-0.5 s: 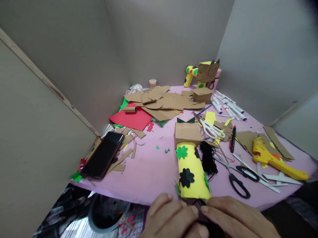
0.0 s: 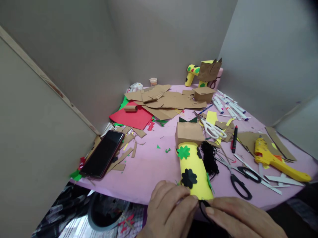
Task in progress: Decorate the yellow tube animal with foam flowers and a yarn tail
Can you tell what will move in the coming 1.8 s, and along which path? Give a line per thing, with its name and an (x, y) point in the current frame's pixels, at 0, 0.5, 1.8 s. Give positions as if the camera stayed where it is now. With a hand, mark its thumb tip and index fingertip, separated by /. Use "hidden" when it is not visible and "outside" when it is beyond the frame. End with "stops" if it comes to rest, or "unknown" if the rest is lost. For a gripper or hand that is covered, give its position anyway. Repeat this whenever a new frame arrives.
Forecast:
black yarn tail: (204, 210) (213, 210) (207, 189)

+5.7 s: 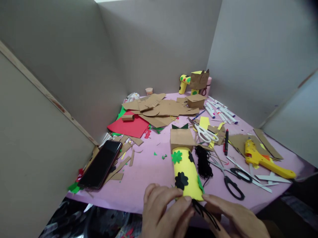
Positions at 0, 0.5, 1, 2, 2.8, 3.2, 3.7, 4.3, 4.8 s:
black yarn tail: (204, 211) (204, 203) (203, 209) (191, 188) stops
left hand: (183, 205)/(187, 202) (187, 202)/(190, 196) (185, 201)/(190, 201) (186, 202)/(197, 205) (184, 201)/(190, 206) (182, 203)/(192, 206) (185, 205)/(194, 204) (185, 202)/(194, 204) (178, 180)/(183, 168)

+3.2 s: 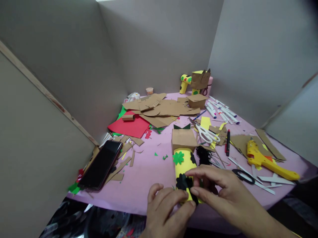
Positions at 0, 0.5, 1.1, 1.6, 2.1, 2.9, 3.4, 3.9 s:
black yarn tail: (191, 188) (191, 188) (192, 188) (192, 190) (196, 192) (195, 210) (197, 198) (194, 193)
yellow tube animal with foam flowers: (185, 166) (185, 166) (185, 166) (185, 166) (186, 166) (187, 171) stops
left hand: (184, 205)/(194, 208) (187, 208)/(196, 207) (187, 204)/(197, 206) (180, 182)/(185, 169) (190, 184)/(195, 182) (192, 224)/(197, 227) (176, 212)/(178, 201) (185, 203)/(191, 189)
right hand: (193, 188)/(184, 181) (193, 187)/(183, 181) (197, 175)/(188, 174) (206, 187)/(196, 180) (211, 191)/(203, 183) (209, 213)/(196, 212) (224, 218)/(219, 213) (206, 214)/(192, 194)

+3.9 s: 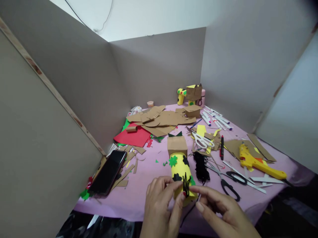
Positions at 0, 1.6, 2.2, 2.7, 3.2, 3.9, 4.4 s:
black yarn tail: (186, 187) (185, 205) (184, 195) (186, 204) (188, 209) (190, 212) (189, 211)
left hand: (180, 196)/(184, 184) (179, 217)/(180, 207) (183, 199)/(177, 177) (182, 211)/(190, 212) (181, 206)/(184, 209) (176, 201)/(187, 198) (178, 202)/(187, 198)
right hand: (196, 204)/(186, 191) (186, 203)/(186, 216) (185, 203)/(183, 217) (188, 203)/(183, 218) (185, 206)/(185, 219) stops

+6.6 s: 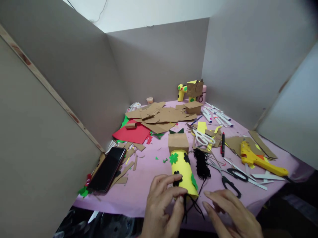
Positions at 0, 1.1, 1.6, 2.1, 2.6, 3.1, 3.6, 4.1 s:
black yarn tail: (191, 206) (190, 200) (186, 202) (186, 206) stops

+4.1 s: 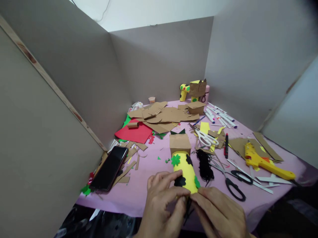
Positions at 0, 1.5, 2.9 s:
left hand: (179, 196)/(192, 195) (179, 199)/(181, 194) (177, 206)/(176, 190)
right hand: (199, 202)/(193, 198) (203, 206)/(192, 205) unknown

